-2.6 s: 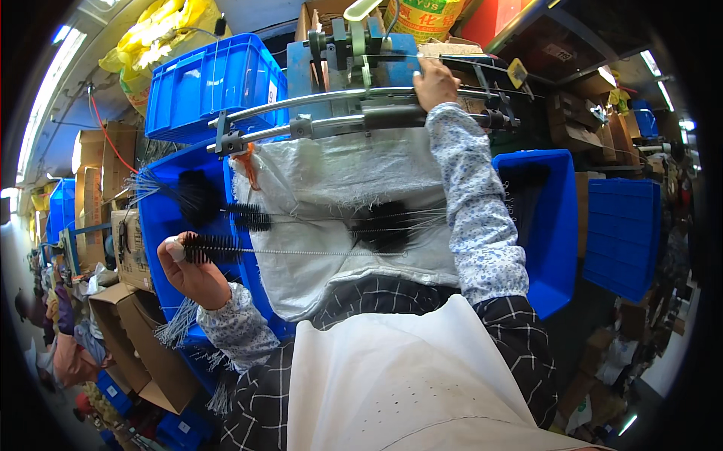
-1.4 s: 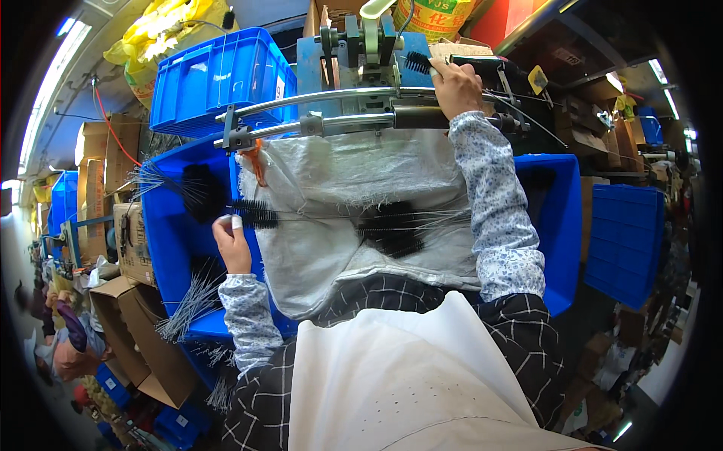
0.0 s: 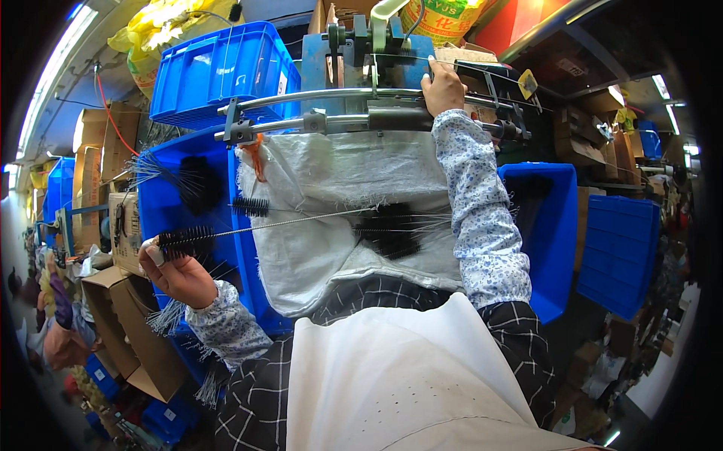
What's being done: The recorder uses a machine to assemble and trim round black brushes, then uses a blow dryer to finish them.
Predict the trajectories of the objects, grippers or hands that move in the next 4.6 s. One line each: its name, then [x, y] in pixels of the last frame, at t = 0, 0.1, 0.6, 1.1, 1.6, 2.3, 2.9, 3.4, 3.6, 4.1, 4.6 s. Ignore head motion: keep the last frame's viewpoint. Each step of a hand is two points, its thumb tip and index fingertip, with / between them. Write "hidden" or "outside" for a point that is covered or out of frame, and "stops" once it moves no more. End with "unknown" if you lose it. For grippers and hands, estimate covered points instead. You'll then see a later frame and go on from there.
round black wire-stem brush: [411, 58] [404, 58] [367, 55] [422, 58] [448, 82] hidden hidden hidden hidden hidden hidden
round black wire-stem brush: [201, 239] [199, 241] [206, 235] [198, 242] [264, 201] [428, 67] [425, 61] [420, 57] [416, 58] [423, 59] [401, 56]
round black wire-stem brush: [258, 207] [258, 207] [258, 207] [258, 207] [258, 208] [259, 208] [214, 216] [213, 221] [216, 220] [207, 223] [195, 230]
machine's sliding metal carriage: [399, 118] [395, 118] [354, 119] [414, 118] [425, 120] [425, 120] [425, 120] [425, 120] [425, 120] [420, 120] [395, 118]
left hand: [147, 255]/[150, 243] [145, 258]/[147, 247] [150, 249]/[152, 238] [148, 257]/[149, 247] [211, 198]/[213, 192] [230, 203]/[229, 200] [173, 220]/[177, 214] [164, 227]/[167, 220] [166, 227]/[171, 220] [158, 232]/[160, 225] [149, 244]/[150, 234]
right hand: [427, 76]/[431, 59] [423, 76]/[428, 59] [387, 74]/[393, 56] [440, 78]/[443, 63] [493, 105]/[488, 98] [434, 72]/[434, 64] [436, 68]/[427, 55] [437, 61]/[422, 52] [427, 64]/[419, 55] [442, 78]/[449, 64] [423, 75]/[429, 59]

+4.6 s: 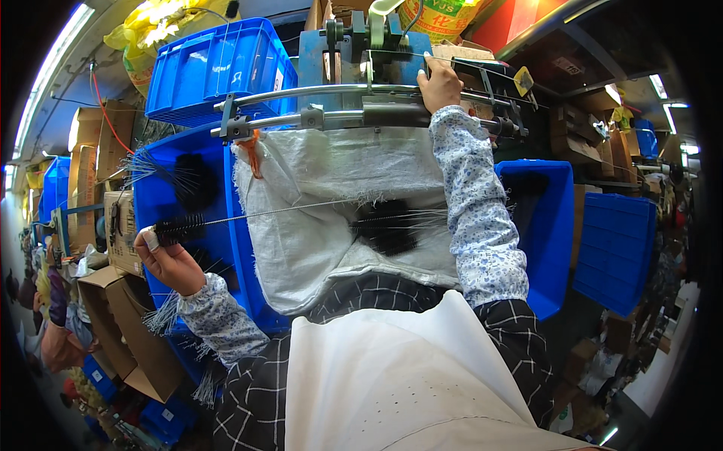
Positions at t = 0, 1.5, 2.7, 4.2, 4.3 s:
round black wire-stem brush: [400, 53] [437, 56] hidden hidden hidden
round black wire-stem brush: [192, 227] [258, 200] [433, 71] [427, 57] [418, 54]
machine's sliding metal carriage: [394, 114] [433, 116] [433, 116] [422, 117] [415, 116]
left hand: [145, 241]/[146, 231] [207, 197]/[210, 188] [287, 200]/[282, 194] [228, 401]/[198, 378] [235, 445]/[205, 445]
right hand: [422, 72]/[428, 56] [474, 65]/[469, 59] [439, 78]/[438, 70] [445, 77]/[451, 61] [443, 76]/[449, 61]

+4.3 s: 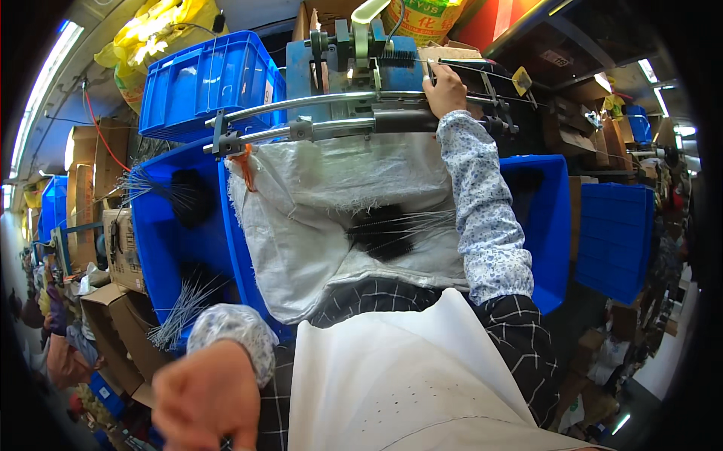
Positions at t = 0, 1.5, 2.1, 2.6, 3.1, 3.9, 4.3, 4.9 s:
round black wire-stem brush: [406, 60] [369, 59] [415, 60] [424, 153] hidden hidden hidden hidden
bunch of black wire-stem brushes: [400, 229] [400, 229] [400, 229] [400, 229] [419, 226] [548, 215] [543, 274] [524, 274]
machine's sliding metal carriage: [406, 121] [364, 121] [416, 121] stops
left hand: [240, 447]/[211, 447] outside outside outside outside [274, 230]/[266, 222] stops
right hand: [432, 80]/[437, 64] [392, 77]/[397, 60] [447, 64]/[453, 58] [492, 152]/[484, 135] [432, 231]/[429, 204] [522, 237]/[533, 235] [534, 281]/[536, 279] [515, 286]/[519, 280]

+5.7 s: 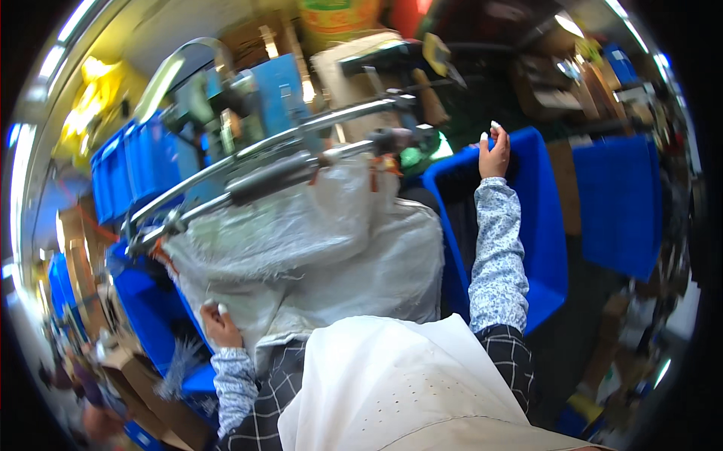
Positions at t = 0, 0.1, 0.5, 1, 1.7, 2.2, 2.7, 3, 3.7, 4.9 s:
bunch of black wire-stem brushes: [181, 361] [181, 361] [181, 361] [181, 361] [192, 349] [194, 352] [192, 352] [187, 354] [193, 351] [176, 384]
black blow dryer: [382, 60] [382, 60] [382, 60] hidden hidden [483, 345] [499, 336] [498, 345] [475, 376] [209, 431]
left hand: [223, 308]/[214, 304] [225, 307]/[217, 302] [203, 358]/[201, 354] [210, 357]/[202, 358] [190, 353]/[184, 347] [192, 366]/[184, 351] [202, 357]/[184, 348] [198, 363]/[184, 352] [193, 372]/[181, 357] [206, 406]/[204, 387]
right hand: [485, 136]/[496, 125] [446, 109]/[456, 95] [469, 116]/[467, 109] [513, 106]/[514, 114] [610, 236]/[605, 239] [619, 247]/[615, 250] [619, 243]/[615, 249] [623, 251]/[618, 251] [609, 269]/[605, 277] [445, 305]/[459, 283]

